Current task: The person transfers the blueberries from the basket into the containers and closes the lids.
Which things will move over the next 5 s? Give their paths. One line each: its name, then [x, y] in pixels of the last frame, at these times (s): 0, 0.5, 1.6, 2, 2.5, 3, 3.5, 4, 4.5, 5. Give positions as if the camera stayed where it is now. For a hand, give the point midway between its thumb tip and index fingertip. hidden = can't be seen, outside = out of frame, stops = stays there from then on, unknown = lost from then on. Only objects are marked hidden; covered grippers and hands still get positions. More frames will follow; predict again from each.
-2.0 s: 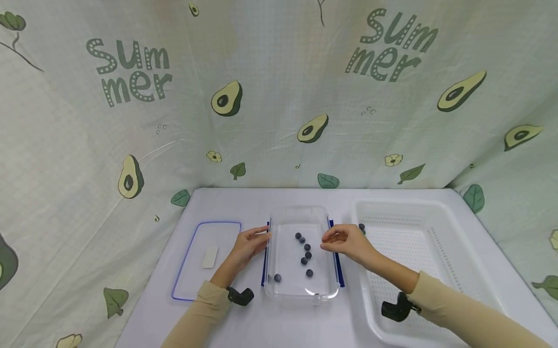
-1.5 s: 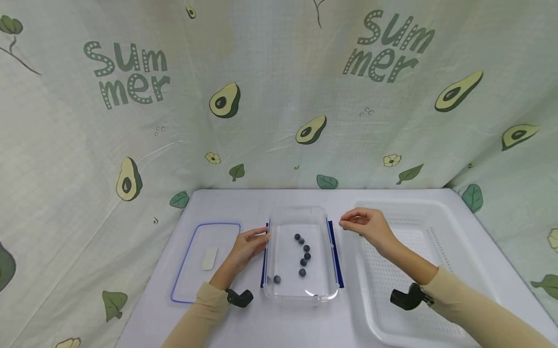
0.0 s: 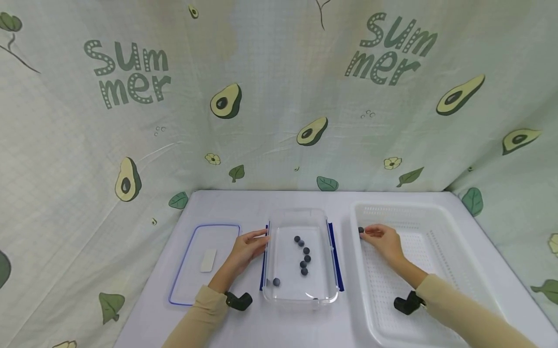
dark blueberry: hidden hidden hidden [367, 228] [369, 220] [361, 217] [346, 221] [334, 229] [324, 238] [319, 247]
right hand: [367, 235] [367, 238] [369, 235] [374, 230] [374, 224] [366, 220] [352, 224] [339, 233] [329, 243] [325, 251]

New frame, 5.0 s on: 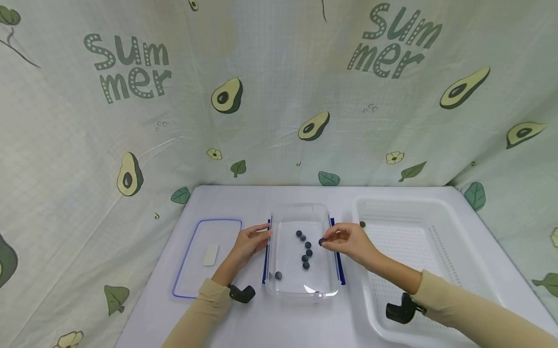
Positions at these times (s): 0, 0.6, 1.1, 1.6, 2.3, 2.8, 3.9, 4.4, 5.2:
dark blueberry: [321, 242] [321, 272] stops
dark blueberry: [363, 224] [363, 224] [363, 224] [363, 224] [363, 224] [363, 226] [363, 223] [366, 216] [348, 213]
right hand: [327, 246] [334, 234] [362, 214] [373, 219] [370, 226] [369, 229] [367, 226] [371, 219] [351, 215]

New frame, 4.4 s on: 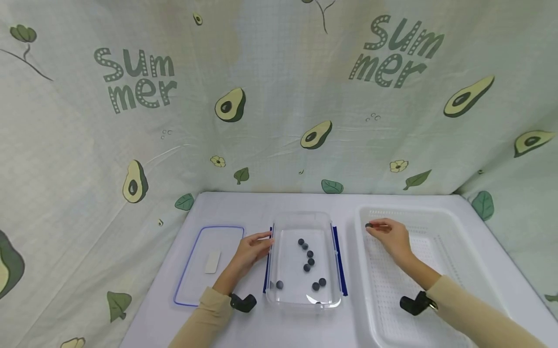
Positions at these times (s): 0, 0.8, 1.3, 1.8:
dark blueberry: [368, 225] [348, 222] [327, 232] [323, 242]
right hand: [373, 229] [352, 225] [331, 236] [329, 243]

